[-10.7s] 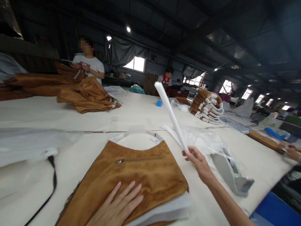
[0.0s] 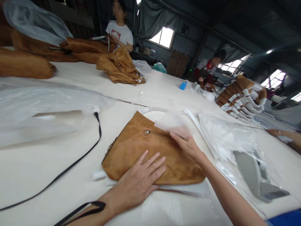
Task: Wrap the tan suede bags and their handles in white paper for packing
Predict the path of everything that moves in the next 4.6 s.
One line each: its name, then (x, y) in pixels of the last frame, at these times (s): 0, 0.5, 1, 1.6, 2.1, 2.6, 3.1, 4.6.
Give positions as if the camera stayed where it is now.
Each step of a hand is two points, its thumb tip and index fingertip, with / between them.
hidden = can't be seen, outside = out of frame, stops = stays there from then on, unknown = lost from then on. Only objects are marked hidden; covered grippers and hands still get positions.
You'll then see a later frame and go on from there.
translucent white wrapping band: (173, 124) (165, 147) (166, 148) (167, 148) (168, 146) (164, 148) (165, 150) (165, 156)
left hand: (158, 185)/(166, 169) (157, 186)/(162, 171) (156, 184)/(168, 172) (157, 182)/(170, 169) (161, 173)/(167, 161) (160, 179)/(167, 166) (154, 177)/(168, 168) (158, 168)/(152, 174)
right hand: (172, 134)/(168, 131) (169, 171)/(159, 160) (165, 182)/(162, 164) outside/(177, 208) (185, 205)/(177, 195) outside/(166, 219) outside/(161, 214) (168, 163)/(172, 172)

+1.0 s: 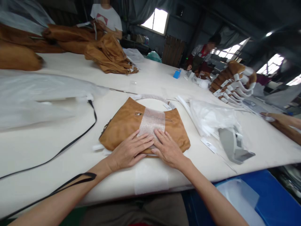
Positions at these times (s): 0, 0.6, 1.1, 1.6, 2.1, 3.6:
translucent white wrapping band: (153, 126) (153, 125) (153, 123) (151, 126) (152, 127) (152, 132)
left hand: (144, 153)/(154, 142) (145, 151)/(155, 140) (148, 144)/(154, 136) (147, 148)/(153, 139) (143, 148)/(154, 140) (146, 141)/(140, 146)
right hand: (152, 151)/(150, 139) (163, 185)/(161, 168) (165, 163)/(160, 156) (160, 196)/(152, 174) (160, 182)/(148, 171) (154, 136)/(158, 144)

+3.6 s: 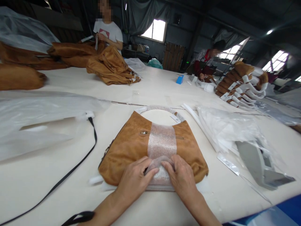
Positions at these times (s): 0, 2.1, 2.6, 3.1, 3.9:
piece of clear tape: hidden (267, 156) (291, 172) (280, 203) (167, 154)
right hand: (165, 161)/(170, 169) (276, 153)/(275, 156) outside/(298, 177) (277, 186)/(287, 203) (173, 157)/(177, 161)

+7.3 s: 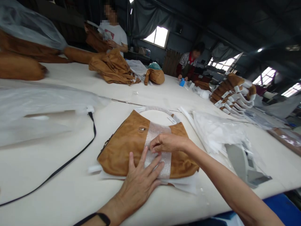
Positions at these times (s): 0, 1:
right hand: (154, 153)/(157, 156) (154, 157)/(152, 141)

